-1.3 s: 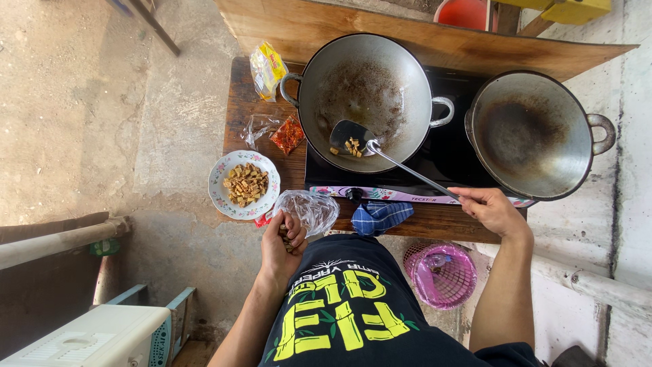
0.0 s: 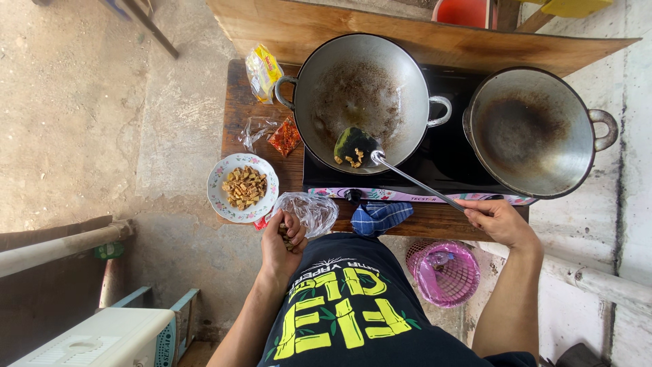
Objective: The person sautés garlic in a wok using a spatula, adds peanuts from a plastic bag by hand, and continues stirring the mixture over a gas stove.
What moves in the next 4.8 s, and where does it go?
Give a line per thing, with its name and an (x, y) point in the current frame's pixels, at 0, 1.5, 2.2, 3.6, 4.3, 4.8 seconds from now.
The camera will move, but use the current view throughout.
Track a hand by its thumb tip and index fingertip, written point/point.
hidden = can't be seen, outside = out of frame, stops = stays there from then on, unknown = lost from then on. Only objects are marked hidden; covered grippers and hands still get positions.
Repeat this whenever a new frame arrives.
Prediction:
long-handled metal spatula: (389, 165) (385, 167) (367, 164) (276, 176) (405, 146) (372, 161)
scoop of golden fried pieces: (352, 159) (345, 159) (332, 151) hidden hidden hidden
right hand: (465, 214)/(455, 200) (463, 218)/(453, 204) (441, 206)/(432, 195) (344, 204)/(337, 195) (472, 183)/(467, 173) (452, 185)/(443, 181)

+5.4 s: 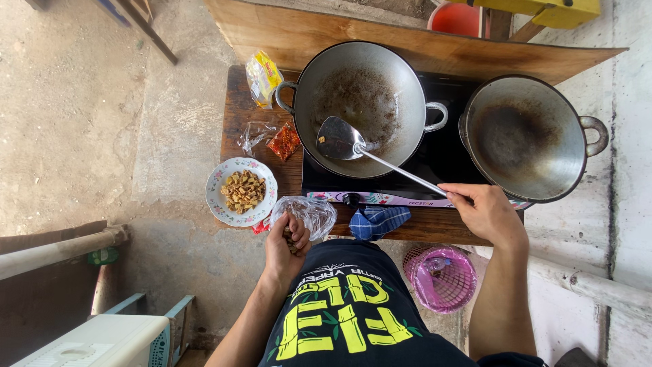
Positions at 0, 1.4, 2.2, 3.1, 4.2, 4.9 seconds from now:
long-handled metal spatula: (372, 156) (273, 180) (281, 163) (419, 127) (415, 134) (419, 142)
handful of raw peanuts: (289, 241) (285, 249) (267, 240) (335, 159) hidden hidden
left hand: (285, 214)/(289, 229) (282, 220)/(286, 243) (258, 222)/(266, 223) (335, 139)/(352, 141) (338, 117)/(341, 127) (328, 114)/(336, 127)
right hand: (451, 195)/(445, 185) (335, 208)/(332, 201) (350, 208)/(347, 199) (443, 195)/(445, 184) (440, 198)/(443, 188) (461, 207)/(460, 200)

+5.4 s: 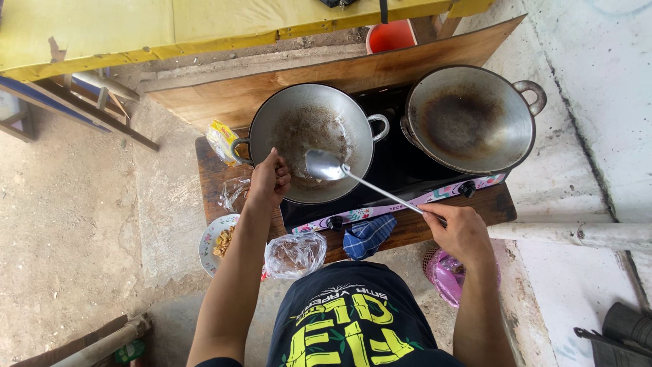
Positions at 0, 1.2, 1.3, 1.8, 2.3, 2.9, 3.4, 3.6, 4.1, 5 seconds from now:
long-handled metal spatula: (359, 179) (332, 147) (326, 148) (341, 144) (338, 147) (331, 154) (343, 181) (352, 195) (338, 168) (341, 163)
left hand: (275, 149)/(281, 163) (278, 251)/(283, 261) (278, 250)/(284, 260) (274, 251)/(279, 263) (273, 253)/(279, 265) (273, 253)/(280, 265) (271, 255)/(278, 268) stops
right hand: (426, 216)/(421, 207) (389, 188)/(383, 175) (381, 185)/(375, 172) (403, 181)/(396, 169) (398, 187)/(392, 174) (390, 193)/(383, 177) (423, 214)/(410, 200) (434, 221)/(419, 207) (400, 198)/(391, 184) (392, 190)/(390, 184)

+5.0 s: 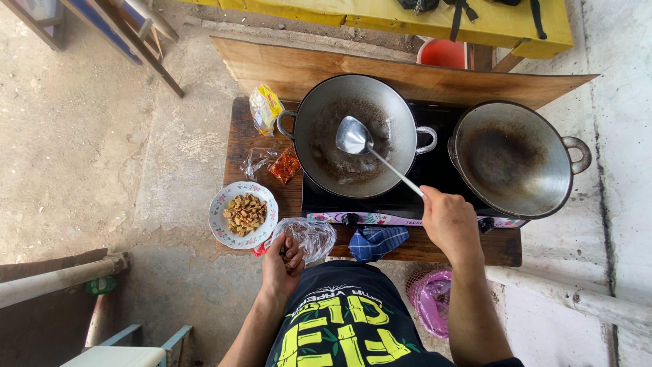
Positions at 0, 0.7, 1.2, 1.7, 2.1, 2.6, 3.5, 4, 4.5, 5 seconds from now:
long-handled metal spatula: (379, 157) (399, 156) (385, 163) (397, 162) (388, 165) (391, 157) (385, 164) (394, 161) (383, 164) (393, 165)
left hand: (282, 232)/(286, 246) (287, 234)/(288, 247) (287, 234)/(290, 248) (293, 233)/(300, 242) (296, 233)/(301, 243) (294, 233)/(296, 248) stops
right hand: (424, 197)/(422, 190) (438, 205)/(438, 196) (433, 214)/(431, 203) stops

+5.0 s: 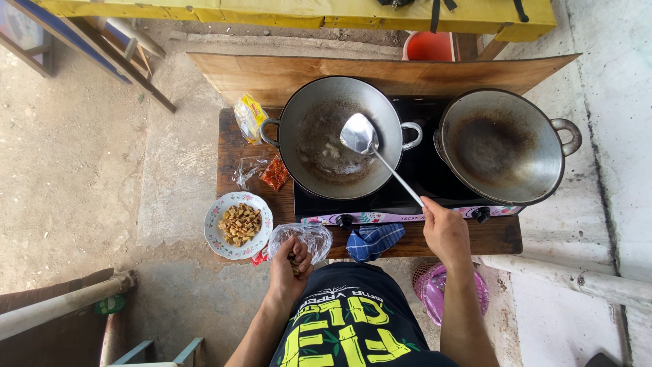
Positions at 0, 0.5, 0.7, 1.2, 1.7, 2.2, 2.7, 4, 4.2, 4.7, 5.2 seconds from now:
long-handled metal spatula: (383, 162) (369, 164) (380, 162) (369, 162) (383, 159) (371, 165) (381, 160) (369, 162) (382, 163) (369, 166) (377, 160)

